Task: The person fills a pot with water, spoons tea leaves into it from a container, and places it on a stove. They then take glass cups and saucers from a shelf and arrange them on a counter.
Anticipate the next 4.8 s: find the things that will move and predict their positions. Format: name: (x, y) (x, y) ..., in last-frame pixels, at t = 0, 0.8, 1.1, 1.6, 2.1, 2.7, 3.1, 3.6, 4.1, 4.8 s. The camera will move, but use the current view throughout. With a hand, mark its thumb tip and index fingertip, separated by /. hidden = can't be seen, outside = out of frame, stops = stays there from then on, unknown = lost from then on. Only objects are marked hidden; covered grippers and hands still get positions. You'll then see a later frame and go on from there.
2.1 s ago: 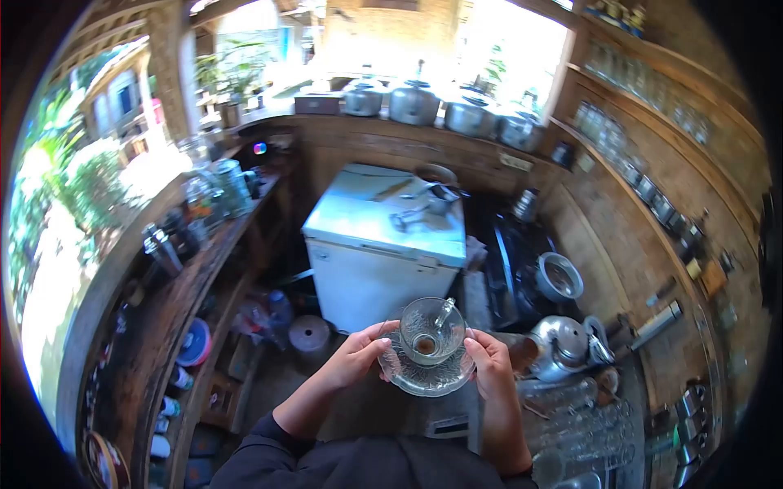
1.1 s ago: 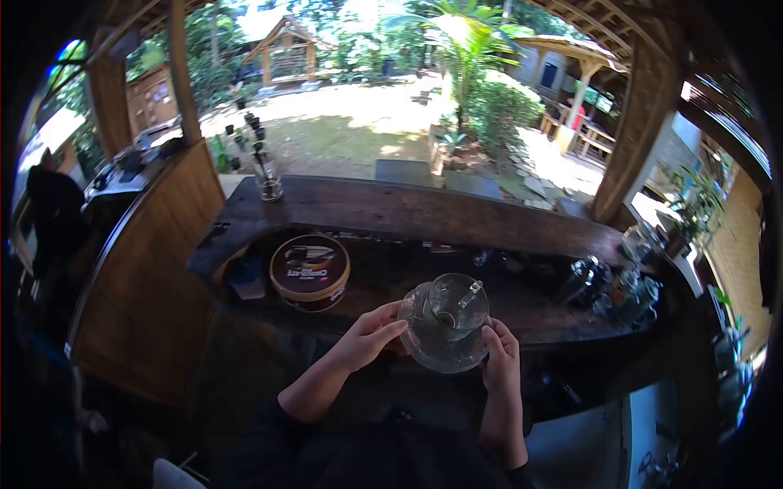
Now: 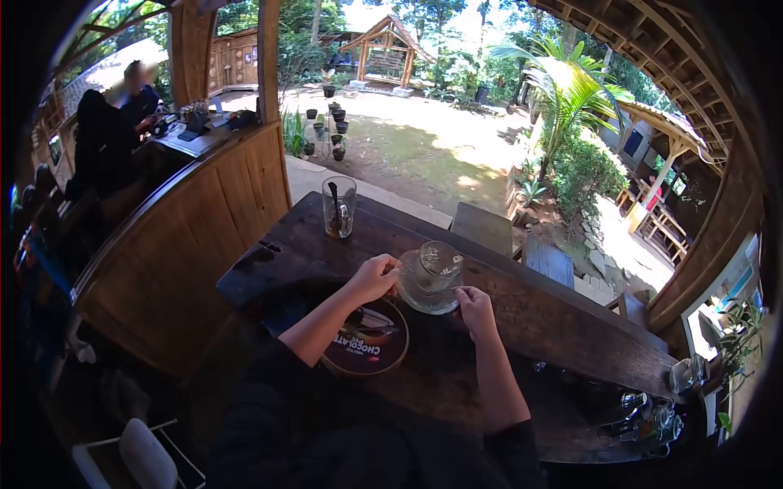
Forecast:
clear glass cup and saucer: (433, 278) (421, 262) (419, 258) (415, 255) (418, 258) (418, 258) (418, 258) hidden hidden hidden
left hand: (399, 270)/(401, 267) (396, 276)/(388, 288) (410, 287)/(400, 296) (415, 290)/(408, 297) (410, 293)/(406, 293) (426, 346)/(430, 353) outside unknown
right hand: (458, 289)/(452, 292) (439, 255)/(443, 256) (424, 243)/(429, 242) (417, 241)/(420, 239) (444, 235)/(446, 232) (515, 386)/(514, 374) outside unknown

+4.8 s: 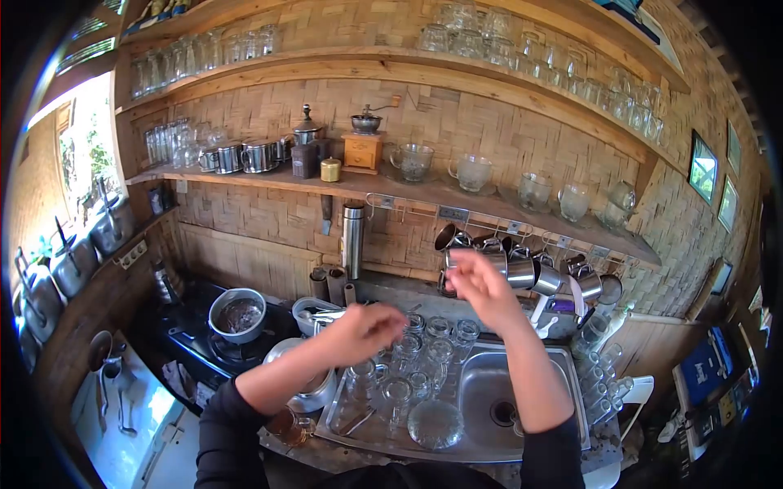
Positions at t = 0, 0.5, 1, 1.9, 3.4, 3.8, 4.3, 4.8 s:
patterned glass cup and saucer: (414, 164) (414, 164) (413, 163) (415, 160) (406, 377) (381, 402) (352, 412) (386, 444)
left hand: (397, 331)/(404, 323) (388, 175)/(391, 178) (387, 170)/(386, 167) (383, 167)/(382, 167) (370, 391)/(369, 371) (348, 417)/(345, 396) (326, 429)/(319, 407) (364, 464)/(340, 446)
right hand: (455, 279)/(452, 256) (425, 181)/(434, 192) (429, 176)/(439, 187) (436, 171)/(435, 180) (438, 384)/(447, 361) (401, 426)/(406, 390) (368, 436)/(373, 396) (412, 450)/(396, 414)

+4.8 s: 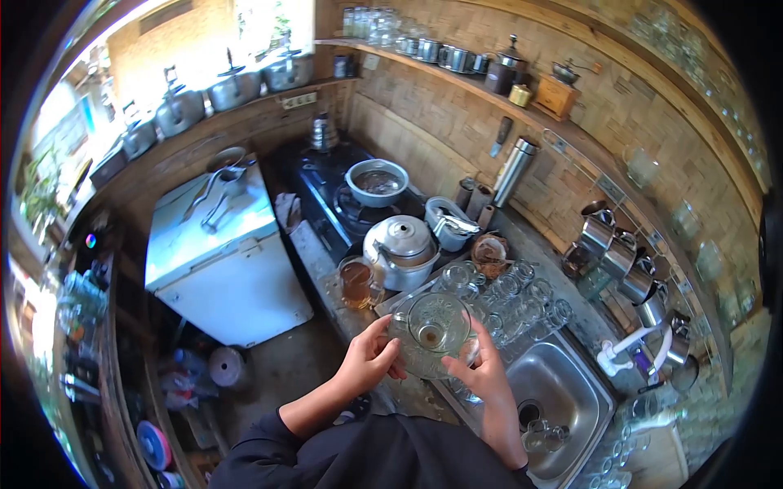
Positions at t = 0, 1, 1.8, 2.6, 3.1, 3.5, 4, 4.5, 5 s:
patterned glass cup and saucer: (433, 334) (192, 486) hidden hidden hidden hidden hidden hidden hidden
left hand: (398, 342)/(392, 317) outside unknown
right hand: (448, 360)/(461, 319) (203, 479)/(177, 445) unknown

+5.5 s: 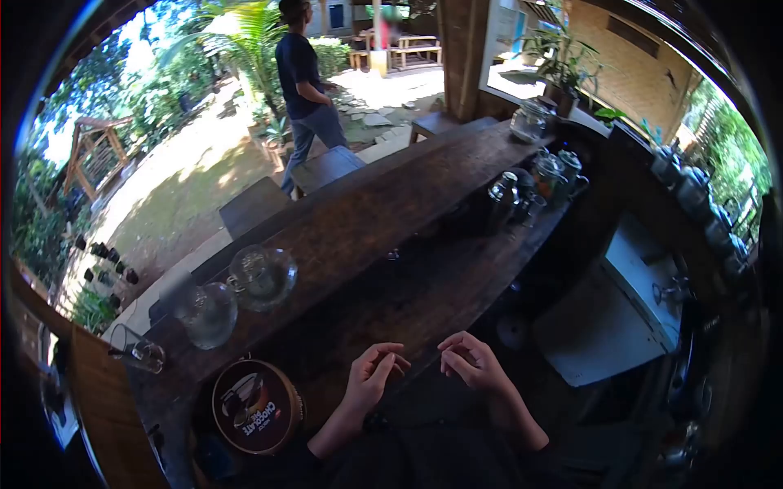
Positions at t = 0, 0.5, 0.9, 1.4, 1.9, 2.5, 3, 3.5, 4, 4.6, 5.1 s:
left hand: (392, 357)/(402, 347) (556, 431)/(562, 429) outside unknown
right hand: (447, 353)/(442, 349) (598, 484)/(596, 479) unknown

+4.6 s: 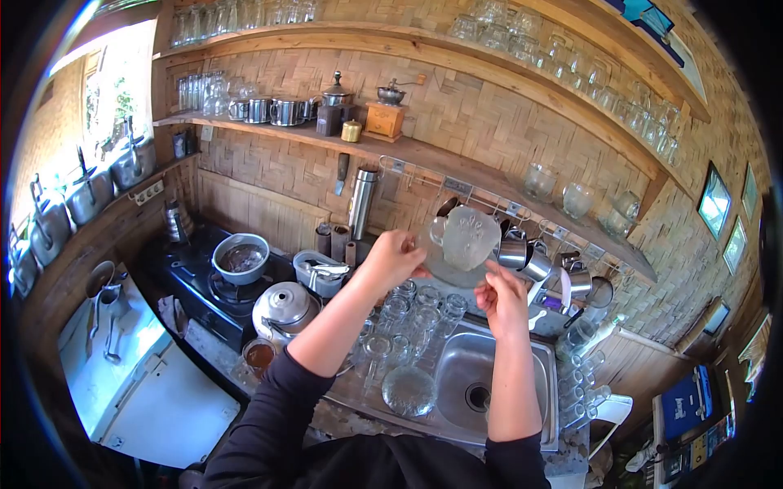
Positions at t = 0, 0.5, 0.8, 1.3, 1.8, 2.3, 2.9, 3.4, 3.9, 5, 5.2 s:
frosted glass cup and saucer: (462, 244) (430, 336) (413, 359) (347, 377) outside hidden hidden hidden hidden hidden hidden
left hand: (425, 251)/(424, 249) (393, 345)/(389, 327) (375, 370)/(370, 353) (315, 398)/(303, 379) outside unknown
right hand: (490, 275)/(487, 262) (460, 360)/(455, 343) (436, 373)/(432, 359) (374, 375)/(369, 368) (228, 472)/(221, 461) unknown

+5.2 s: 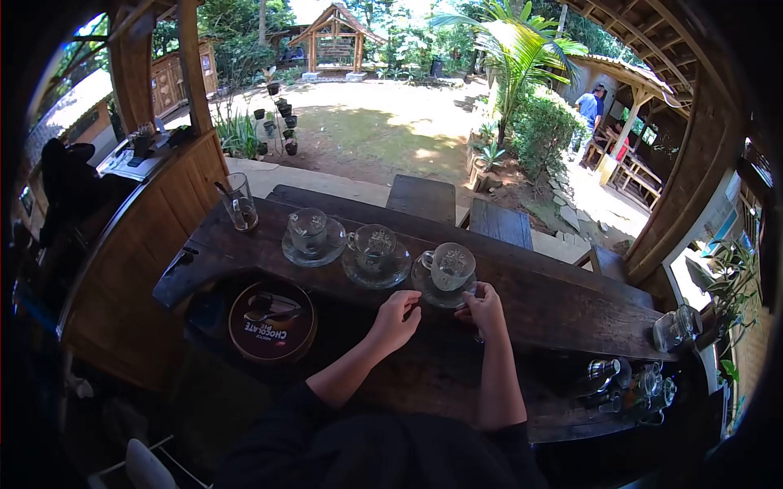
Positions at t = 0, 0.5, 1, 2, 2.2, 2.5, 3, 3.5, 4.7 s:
frosted glass cup and saucer: (448, 273) (449, 279) (451, 286) (402, 456) hidden hidden hidden hidden hidden
left hand: (418, 308)/(417, 294) (420, 312)/(416, 293) (415, 313)/(414, 298) outside unknown
right hand: (466, 292)/(471, 287) (464, 291)/(468, 287) (471, 291)/(478, 288) outside unknown

